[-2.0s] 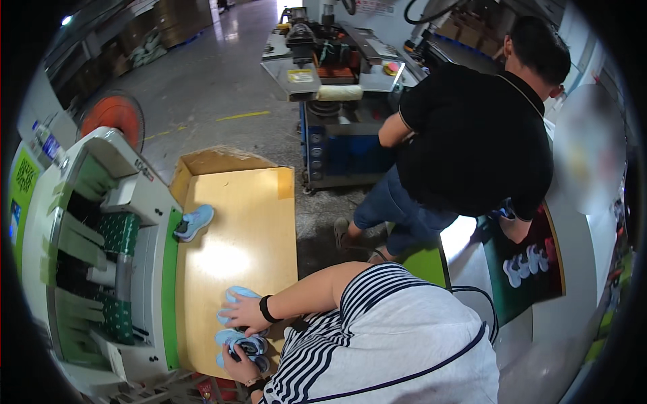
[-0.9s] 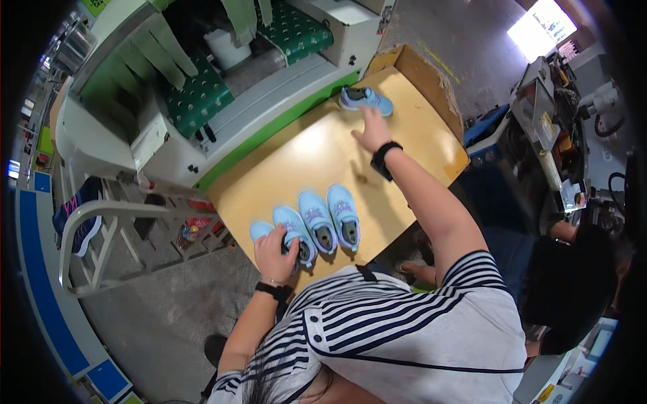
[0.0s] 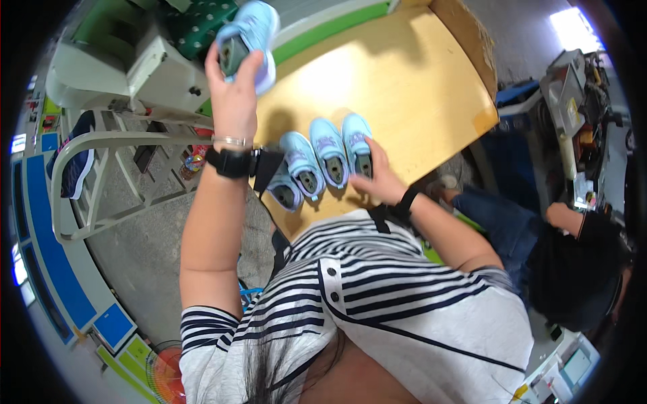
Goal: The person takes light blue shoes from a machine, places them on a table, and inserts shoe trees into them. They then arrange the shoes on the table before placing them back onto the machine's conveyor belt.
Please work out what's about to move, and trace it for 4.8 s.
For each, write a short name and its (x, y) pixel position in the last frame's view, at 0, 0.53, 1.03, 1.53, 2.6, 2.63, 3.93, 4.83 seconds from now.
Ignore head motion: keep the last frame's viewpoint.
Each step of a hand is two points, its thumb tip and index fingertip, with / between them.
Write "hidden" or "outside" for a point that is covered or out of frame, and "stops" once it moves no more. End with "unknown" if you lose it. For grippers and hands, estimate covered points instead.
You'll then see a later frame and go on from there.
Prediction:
light blue shoe: (283, 188) (283, 188) (283, 188) (283, 188) (283, 188) (283, 188) (266, 169) (282, 178)
light blue shoe: (330, 153) (330, 153) (330, 153) (330, 153) (326, 151) (325, 151) outside outside
light blue shoe: (358, 146) outside outside outside outside outside hidden hidden
light blue shoe: (248, 44) outside outside outside outside outside hidden hidden
light blue shoe: hidden (376, 36) (376, 36) (376, 36) (223, 13) (215, 3) outside outside
light blue shoe: hidden hidden hidden (608, 170) (608, 170) (608, 170) (608, 170) (249, 139)
left hand: (262, 55)/(225, 45) outside/(172, 13) (312, 181)/(303, 154) (315, 174)/(307, 155) (229, 26)/(195, 18) (222, 14)/(187, 7) (309, 174)/(301, 157) (275, 143)/(267, 134)
right hand: (353, 171)/(368, 135) (353, 10)/outside (294, 35)/(298, 5) (373, 79)/(383, 54) (328, 183)/(330, 142) (330, 180)/(331, 140) (290, 168)/(286, 159) (282, 135)/(297, 107)

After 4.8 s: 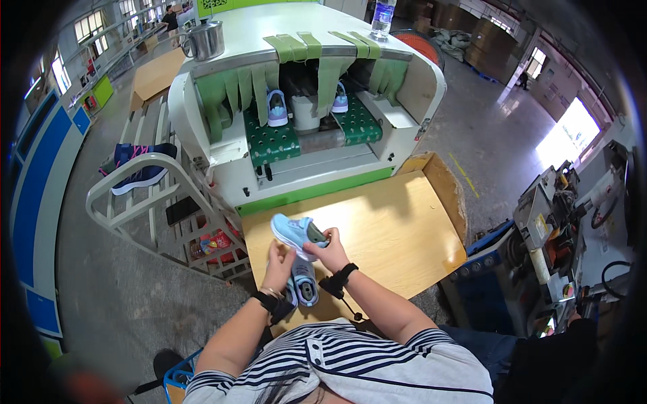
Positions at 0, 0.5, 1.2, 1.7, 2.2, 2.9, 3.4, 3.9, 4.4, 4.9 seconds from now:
light blue shoe: (287, 290) (287, 290) (281, 282) (278, 274) stops
light blue shoe: (304, 281) (308, 270) (360, 107) (358, 101) (358, 101) (358, 101) hidden hidden hidden hidden
light blue shoe: (298, 235) (295, 146) (305, 109) (305, 109) (305, 109) (305, 109) (305, 109) hidden hidden hidden
light blue shoe: hidden hidden hidden (359, 204) (359, 204) (359, 204) (333, 235) (319, 274) (315, 273) (313, 270)
left hand: (297, 254)/(291, 247) (281, 151)/(304, 158) (310, 284)/(305, 272) (299, 291)/(296, 283) (301, 290)/(299, 283) (305, 283)/(304, 276) (299, 279)/(299, 264) (301, 277)/(303, 267) (305, 279)/(305, 271) (305, 281)/(306, 271)
right hand: (303, 251)/(319, 235) (301, 295)/(307, 263) (354, 124)/(363, 104) (267, 297)/(266, 288) (271, 295)/(270, 289) (298, 226)/(305, 211) (307, 245)/(313, 246) (297, 277)/(298, 268) (301, 280)/(301, 273) (302, 281)/(302, 274)

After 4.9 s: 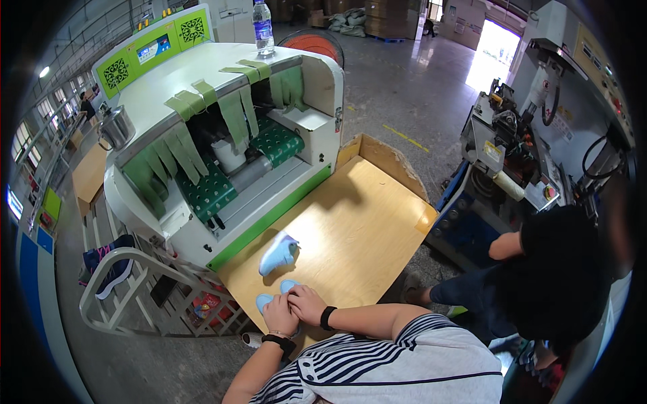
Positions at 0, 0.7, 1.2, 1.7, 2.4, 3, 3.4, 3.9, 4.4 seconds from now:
light blue shoe: (292, 293) (292, 293) (292, 293) hidden hidden (297, 294) (297, 292) (308, 301) (308, 301)
light blue shoe: hidden hidden hidden hidden hidden (332, 228) (332, 228) (291, 219) (336, 248)
left hand: (294, 304)/(290, 295) (294, 304)/(290, 295) (294, 305)/(290, 296) (293, 305)/(289, 295) (295, 305)/(290, 295) (298, 311)/(291, 297) (298, 306)/(294, 296) (294, 300)/(280, 285) (267, 246)/(259, 243)

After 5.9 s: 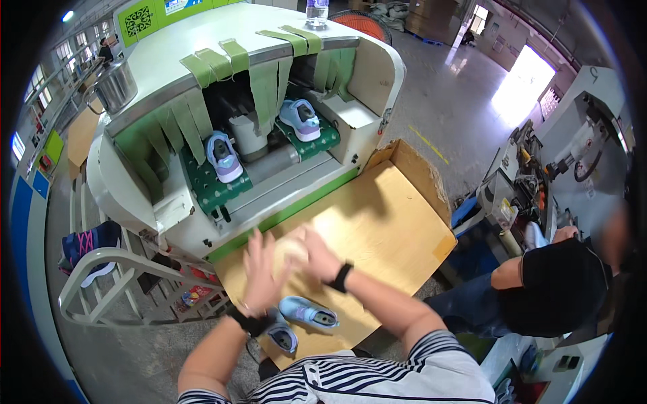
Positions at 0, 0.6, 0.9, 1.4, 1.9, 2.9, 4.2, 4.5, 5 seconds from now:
light blue shoe: (280, 331) (266, 317) (263, 311) (269, 311) stops
light blue shoe: (308, 313) (301, 312) (301, 308) (306, 319) (305, 316) (295, 318) (298, 312) stops
light blue shoe: (536, 237) (536, 237) (536, 237) (321, 232) (339, 303) (306, 328) (318, 315) (318, 314) (333, 306)
left hand: (288, 264)/(269, 235) (305, 324)/(296, 301) (301, 316)/(293, 298) (302, 319)/(295, 308) (298, 314)/(293, 301) (306, 329)/(306, 309) (304, 319)/(309, 302) (302, 321)/(307, 304) (349, 219)/(351, 199)
right hand: (291, 258)/(288, 233) (304, 327)/(306, 299) (304, 322)/(307, 298) (320, 235)/(328, 210) (329, 301)/(341, 286) (317, 320)/(335, 303) (317, 315)/(342, 304) (314, 317)/(339, 306) (309, 320)/(334, 310)

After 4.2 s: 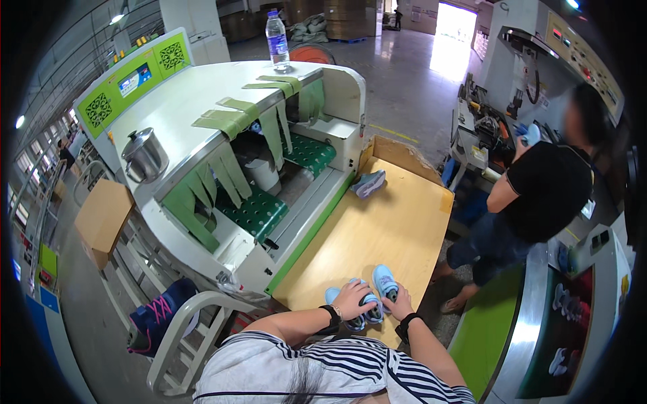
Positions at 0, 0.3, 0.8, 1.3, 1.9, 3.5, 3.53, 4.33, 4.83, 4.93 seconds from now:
light blue shoe: (386, 284) (385, 285) (387, 281) (387, 280) (384, 282) (287, 146) stops
light blue shoe: (369, 184) (369, 184) (369, 184) (384, 190) (352, 241) (239, 185) stops
light blue shoe: (530, 134) (530, 134) (530, 134) (530, 134) (530, 134) (368, 262) (374, 267) (385, 299) stops
left hand: (374, 304)/(371, 290) (373, 307)/(369, 292) (368, 211)/(363, 195) (380, 201)/(373, 188) (354, 248)/(344, 235) (326, 315)/(311, 288) (327, 317)/(314, 285) unknown
right hand: (381, 300)/(397, 282) (380, 303)/(395, 285) (377, 305)/(393, 288) (374, 306)/(390, 289) (378, 305)/(394, 285) (376, 282)/(385, 263) (383, 287)/(392, 269) (383, 311)/(397, 296) stops

